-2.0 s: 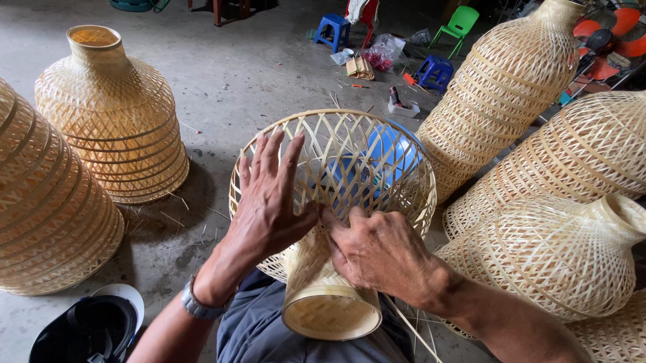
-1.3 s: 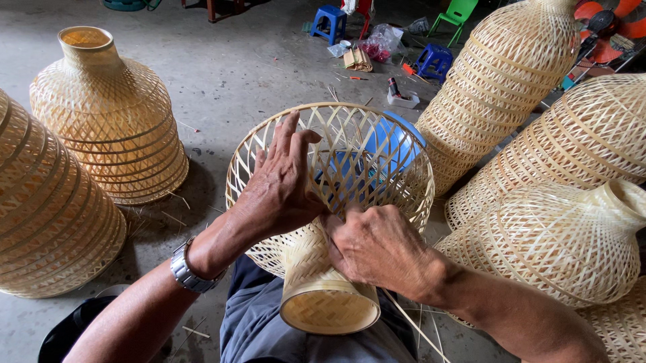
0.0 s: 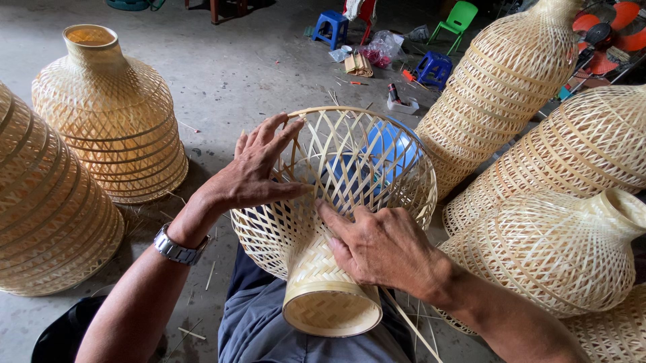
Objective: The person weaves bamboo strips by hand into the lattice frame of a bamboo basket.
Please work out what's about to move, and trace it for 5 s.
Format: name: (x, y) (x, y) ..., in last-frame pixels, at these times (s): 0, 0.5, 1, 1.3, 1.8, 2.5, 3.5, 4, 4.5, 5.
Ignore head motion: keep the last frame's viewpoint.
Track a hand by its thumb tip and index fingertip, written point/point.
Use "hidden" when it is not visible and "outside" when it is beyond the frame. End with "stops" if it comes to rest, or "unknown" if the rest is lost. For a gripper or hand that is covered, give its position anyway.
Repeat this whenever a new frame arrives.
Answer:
long thin bamboo strip: (387, 293) (388, 293) (386, 293) (378, 281) (387, 293) (386, 290) (386, 288) (386, 289) (375, 280) (371, 280)
right hand: (335, 244)/(321, 198) (344, 243)/(324, 205) (348, 250)/(358, 246) (351, 243)/(358, 249) (349, 240)/(356, 239) (331, 208)/(329, 201) (337, 212)/(337, 212) (349, 250)/(359, 246) (342, 236)/(352, 243) (335, 235)/(348, 238)

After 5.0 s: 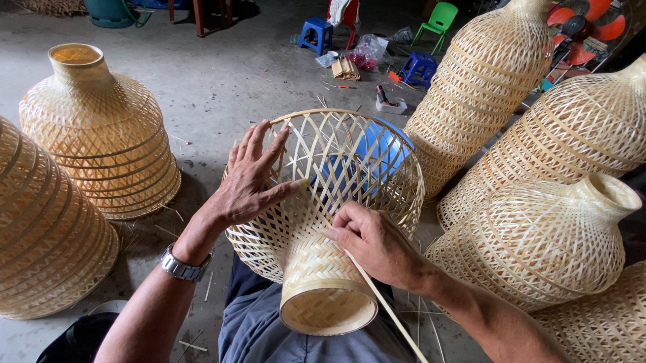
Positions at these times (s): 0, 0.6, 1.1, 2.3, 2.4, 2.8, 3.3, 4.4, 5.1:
left hand: (297, 189)/(285, 130) (295, 178)/(286, 131) (291, 179)/(290, 132) (183, 95)/(230, 75) (184, 95)/(232, 74) (250, 108)/(248, 87) (284, 177)/(277, 121) (289, 183)/(280, 127) (291, 171)/(281, 123)
right hand: (327, 233)/(339, 236) (325, 235)/(339, 229) (328, 240)/(344, 236) (338, 239)/(343, 225) (339, 239)/(344, 226) (340, 241)/(345, 227) (338, 242)/(343, 230) (328, 234)/(335, 226) (338, 241)/(344, 226)

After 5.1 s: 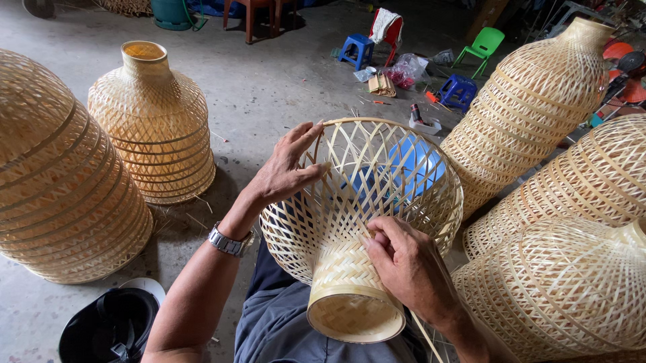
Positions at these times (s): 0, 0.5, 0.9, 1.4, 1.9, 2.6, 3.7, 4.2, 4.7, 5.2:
long thin bamboo strip: (388, 270) (384, 269) (382, 267) (382, 266) (386, 264) (381, 256) (386, 257) stops
left hand: (325, 171)/(319, 125) (318, 170)/(312, 124) (318, 172)/(323, 137) (319, 172)/(325, 138) (325, 171)/(329, 138) (328, 168)/(332, 136) (323, 174)/(331, 138) (329, 164)/(339, 144) (335, 168)/(344, 147) (334, 163)/(338, 149)
right hand: (365, 242)/(373, 229) (364, 242)/(373, 231) (362, 240)/(371, 234) (361, 236)/(365, 230) (363, 219)/(364, 217) (337, 156)/(345, 157) (328, 160)/(335, 160) (346, 196)/(357, 199) (354, 196)/(361, 195) (354, 198)/(359, 196)

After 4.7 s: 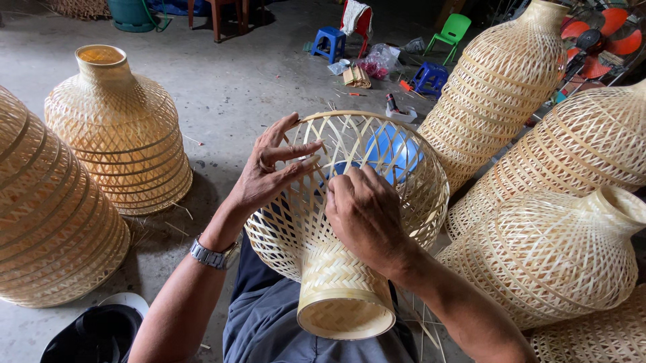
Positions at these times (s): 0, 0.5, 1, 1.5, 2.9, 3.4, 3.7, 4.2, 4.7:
long thin bamboo strip: (371, 250) (370, 247) (368, 244) (368, 244) (368, 243) (362, 235) stops
left hand: (311, 166)/(319, 143) (309, 161)/(312, 146) (315, 151)/(308, 157) (305, 144)/(304, 151) (325, 152)/(310, 157) (325, 152)/(310, 160) (326, 154)/(310, 160) (322, 150)/(310, 158) (320, 148)/(309, 154)
right hand: (331, 192)/(338, 190) (331, 194)/(336, 191) (330, 193)/(334, 188) (334, 191)/(332, 184) (350, 221)/(355, 211) (349, 233)/(359, 215) (343, 235)/(353, 212) (342, 233)/(352, 211) (353, 243)/(354, 223)

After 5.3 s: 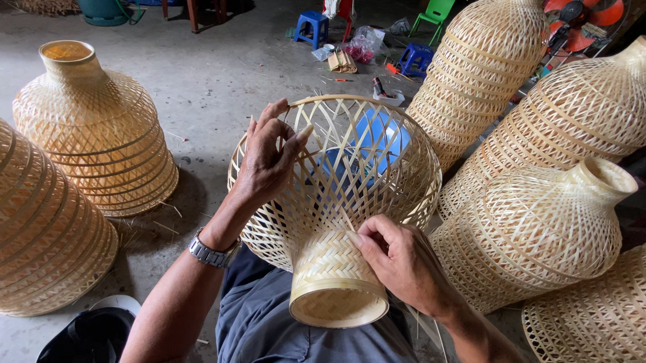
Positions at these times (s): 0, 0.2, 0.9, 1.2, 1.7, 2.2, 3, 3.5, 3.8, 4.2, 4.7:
long thin bamboo strip: (351, 226) (352, 223) (345, 221) (342, 219) (342, 217) (339, 214) (345, 214) (346, 214) (348, 212) stops
left hand: (305, 136)/(295, 144) (302, 135)/(295, 142) (298, 133)/(289, 138) (291, 129)/(287, 125) (288, 122)/(283, 127) (286, 114)/(278, 120) (294, 149)/(298, 117) (300, 175)/(298, 110) (302, 173)/(300, 108) (305, 173)/(304, 105) (307, 175)/(306, 103)
right hand: (356, 239)/(364, 242) (360, 232)/(363, 225) (352, 233)/(349, 220) (346, 227)/(349, 225) (345, 225)/(352, 222) (342, 220)/(350, 219) (348, 209)/(354, 187) (316, 187)/(309, 141) (319, 186)/(322, 143) (324, 200)/(323, 161) (328, 199)/(321, 162)

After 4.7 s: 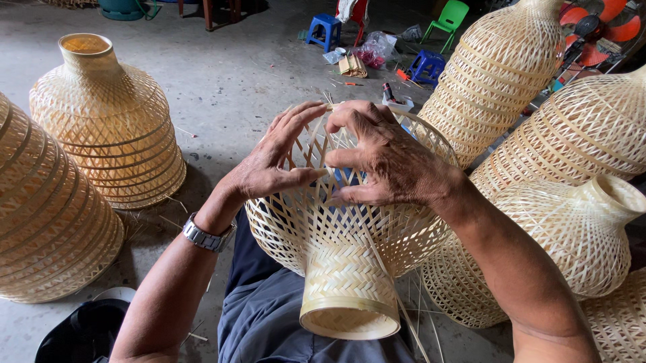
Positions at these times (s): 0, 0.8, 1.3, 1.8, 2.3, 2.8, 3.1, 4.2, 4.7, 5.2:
unfinished bamboo lattice basket: (349, 212) (351, 213) (352, 212) (352, 212) (352, 213) (343, 211) (345, 188) (325, 191) (315, 185) (317, 187)
long thin bamboo strip: (362, 222) (362, 223) (365, 221) (365, 219) (363, 211) (351, 211) (344, 203) (345, 181) (332, 178) (300, 165)
left hand: (320, 179)/(322, 108) (329, 174)/(321, 100) (326, 170)/(316, 82) (327, 171)/(311, 81) (318, 151)/(324, 102) (311, 111)/(321, 103) (288, 100)/(296, 89) (259, 146)/(267, 146) (266, 152)/(273, 151) (269, 158)/(276, 155)
right hand: (339, 205)/(334, 167) (328, 135)/(332, 129) (318, 128)/(331, 130) (316, 120)/(326, 121) (331, 109)/(330, 100) (411, 188)/(419, 181) (420, 275)/(415, 251) (410, 208)/(415, 189) (424, 196)/(424, 173) (308, 178)/(300, 167)

